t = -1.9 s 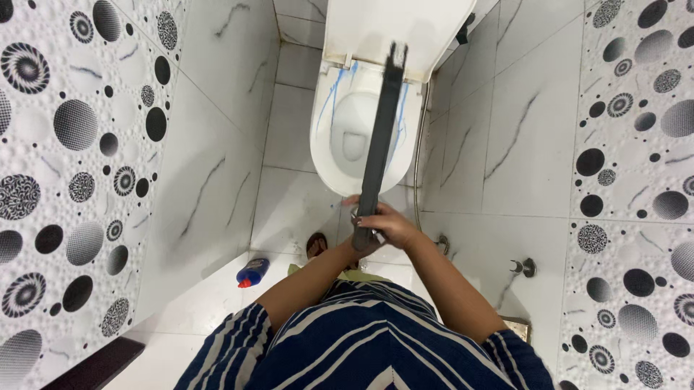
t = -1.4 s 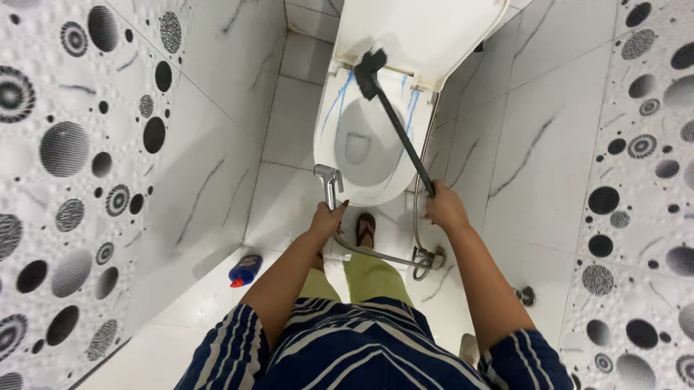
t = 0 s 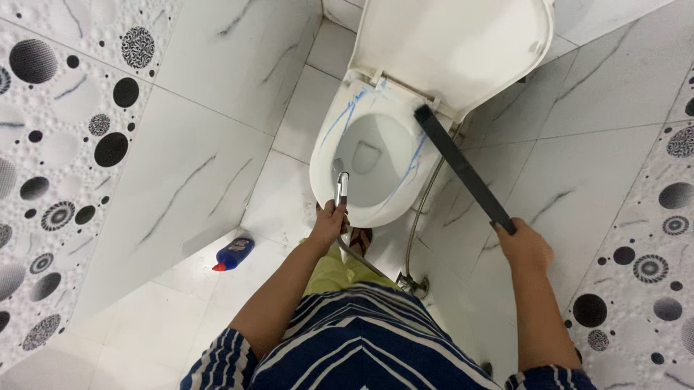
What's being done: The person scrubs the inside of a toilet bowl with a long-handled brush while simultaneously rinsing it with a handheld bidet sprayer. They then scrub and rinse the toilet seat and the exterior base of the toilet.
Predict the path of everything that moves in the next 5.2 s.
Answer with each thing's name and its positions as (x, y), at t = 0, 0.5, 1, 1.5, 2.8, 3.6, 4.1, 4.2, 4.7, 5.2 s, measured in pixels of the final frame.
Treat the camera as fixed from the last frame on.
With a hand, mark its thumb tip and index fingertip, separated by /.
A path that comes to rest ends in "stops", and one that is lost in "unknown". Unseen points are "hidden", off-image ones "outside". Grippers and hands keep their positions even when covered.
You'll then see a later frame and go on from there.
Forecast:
black long-handled toilet brush: (464, 169) (459, 168) (431, 179) (377, 176) (379, 154) (381, 202) (375, 214) (378, 193) (377, 204) (395, 161)
chrome handheld bidet sprayer with hose: (342, 193) (351, 174) (336, 168) (330, 182) (323, 179) (322, 197) (313, 197) (315, 198) (325, 187) (332, 178)
left hand: (343, 204)/(345, 210) (355, 191)/(355, 201) (343, 181)/(342, 181) (334, 187)/(335, 192) (326, 190)/(329, 203) (323, 201)/(326, 214) (315, 203)/(319, 215) (308, 200)/(321, 219) (318, 188)/(331, 207) (329, 180)/(338, 195)
right hand: (487, 220)/(503, 218) (485, 221)/(502, 220) (466, 232)/(481, 232) (424, 216)/(436, 214) (416, 209)/(429, 212) (413, 250)/(425, 250) (412, 258)/(424, 256) (413, 241)/(424, 238) (410, 247)/(419, 244) (408, 227)/(419, 229)

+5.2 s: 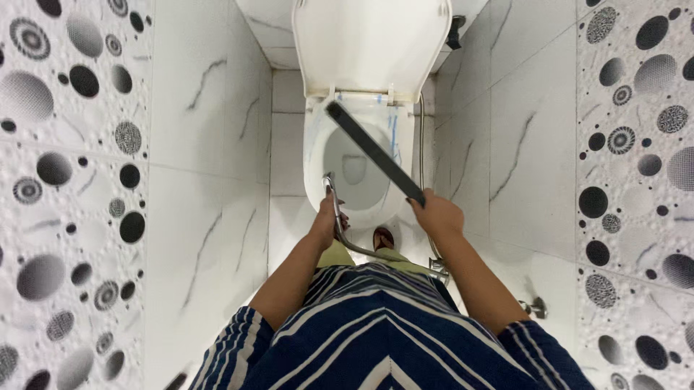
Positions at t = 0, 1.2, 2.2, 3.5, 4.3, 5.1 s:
black long-handled toilet brush: (376, 153) (417, 200) (412, 164) (361, 148) (376, 151) (346, 166)
chrome handheld bidet sprayer with hose: (331, 192) (365, 186) (355, 161) (343, 160) (346, 163) (319, 181)
left hand: (329, 194)/(343, 205) (362, 191)/(363, 205) (358, 175)/(363, 184) (341, 175)/(348, 183) (345, 179)/(349, 188) (319, 191)/(324, 201)
right hand: (411, 203)/(423, 202) (434, 258)/(449, 263) (431, 224)/(443, 232) (380, 203)/(393, 208) (392, 213)/(405, 215) (375, 216)/(389, 218)

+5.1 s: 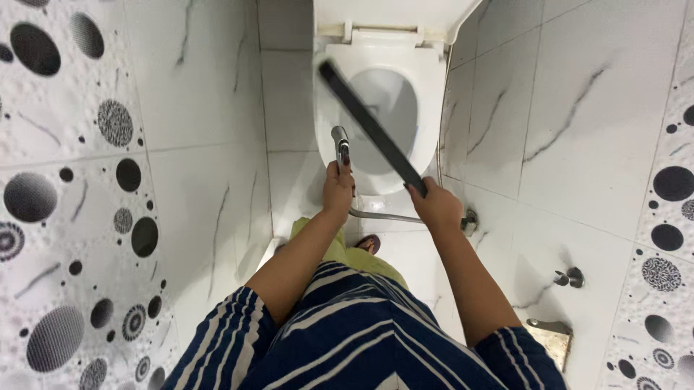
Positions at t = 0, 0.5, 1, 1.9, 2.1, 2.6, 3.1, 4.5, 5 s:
black long-handled toilet brush: (373, 129) (373, 154) (395, 213) (442, 246) (442, 250) (454, 221) (454, 187) (432, 101) (419, 99)
chrome handheld bidet sprayer with hose: (343, 148) (346, 176) (355, 205) (412, 261) (407, 257) (412, 242) (412, 231) (391, 170) (384, 167)
left hand: (345, 161)/(349, 171) (350, 189)/(353, 195) (360, 219)/(363, 218) (410, 274)/(401, 270) (406, 271)/(399, 268) (409, 258)/(405, 258) (407, 246)/(402, 250) (387, 186)/(386, 190) (382, 182)/(380, 184)
right hand: (408, 187)/(422, 188) (410, 213)/(426, 215) (429, 264)/(441, 263) (463, 298)/(473, 292) (472, 296)/(482, 288) (493, 253)/(503, 246) (500, 213)/(510, 205) (477, 145)/(493, 141) (468, 144)/(483, 145)

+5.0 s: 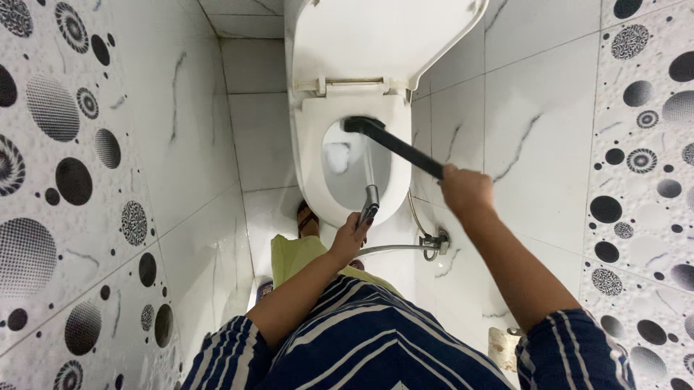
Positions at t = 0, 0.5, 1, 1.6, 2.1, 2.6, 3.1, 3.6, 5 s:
black long-handled toilet brush: (397, 146) (390, 153) (393, 180) (395, 170) (394, 154) (383, 213) (371, 209) (369, 214) (401, 161)
chrome handheld bidet sprayer with hose: (370, 207) (363, 207) (367, 212) (356, 206) (356, 214) (356, 231) (348, 248) (346, 237) (374, 180)
left hand: (371, 222)/(367, 222) (365, 221)/(363, 223) (367, 222)/(364, 231) (353, 223)/(358, 230) (355, 229)/(359, 235) (355, 248)/(357, 253) (348, 265)/(348, 269) (350, 252)/(350, 259) (374, 198)/(372, 204)
right hand: (444, 185)/(456, 184) (432, 178)/(437, 177) (434, 187)/(435, 185) (434, 189)/(435, 186) (433, 179)/(437, 176) (417, 233)/(435, 227) (404, 228)/(408, 231) (384, 227)/(392, 232) (412, 206)/(413, 207)

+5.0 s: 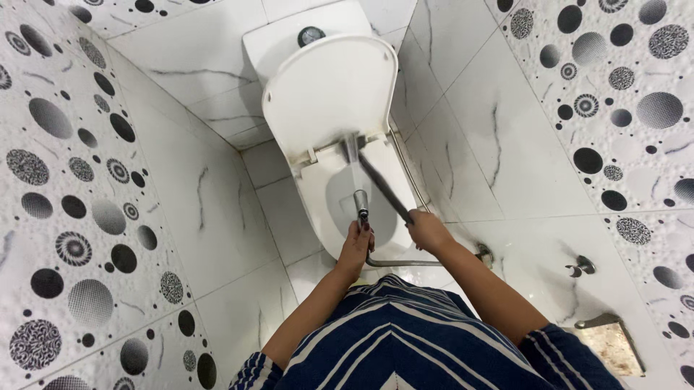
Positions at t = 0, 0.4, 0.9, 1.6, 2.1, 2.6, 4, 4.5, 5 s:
black long-handled toilet brush: (385, 188) (387, 178) (380, 182) (453, 213) (511, 313) (492, 259) (428, 163) (418, 155) (412, 160)
chrome handheld bidet sprayer with hose: (362, 210) (358, 217) (352, 218) (376, 240) (440, 276) (415, 255) (423, 169) (417, 183) (411, 177)
left hand: (366, 225)/(369, 232) (364, 230)/(367, 238) (359, 232)/(362, 237) (382, 258)/(382, 258) (444, 297)/(443, 295) (424, 272)/(425, 272) (429, 182)/(425, 182) (422, 194)/(422, 195) (417, 188)/(417, 187)
right hand: (409, 223)/(412, 224) (401, 216)/(405, 216) (410, 237)/(411, 234) (471, 266)/(470, 268) (529, 361)/(528, 363) (512, 301)/(508, 302) (444, 188)/(447, 178) (439, 191)/(440, 174) (432, 190)/(433, 173)

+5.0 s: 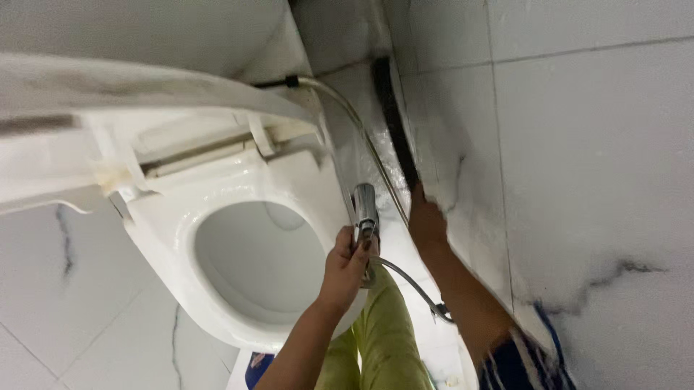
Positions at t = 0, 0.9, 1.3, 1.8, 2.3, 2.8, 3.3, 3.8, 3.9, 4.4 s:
black long-handled toilet brush: (396, 128) (397, 74) (400, 84) (399, 84) (359, 57) (361, 33) (392, 114) (365, 118) (385, 112) (385, 116)
chrome handheld bidet sprayer with hose: (365, 217) (370, 191) (385, 162) (374, 170) (358, 190) (339, 190) (364, 213) (354, 213) (356, 218) (357, 229)
left hand: (369, 248)/(371, 240) (372, 223)/(373, 216) (386, 194)/(383, 186) (374, 206)/(371, 196) (355, 232)/(357, 214) (347, 220)/(349, 212) (366, 237)/(368, 233) (359, 245)/(359, 240) (360, 246)/(360, 242) (361, 256)/(361, 250)
right hand: (416, 190)/(427, 159) (405, 156)/(417, 122) (410, 156)/(424, 119) (406, 164)/(420, 131) (395, 125)/(411, 112) (377, 91)/(389, 96) (409, 173)/(417, 176) (400, 170)/(409, 175) (402, 168)/(411, 174) (404, 171)/(415, 177)

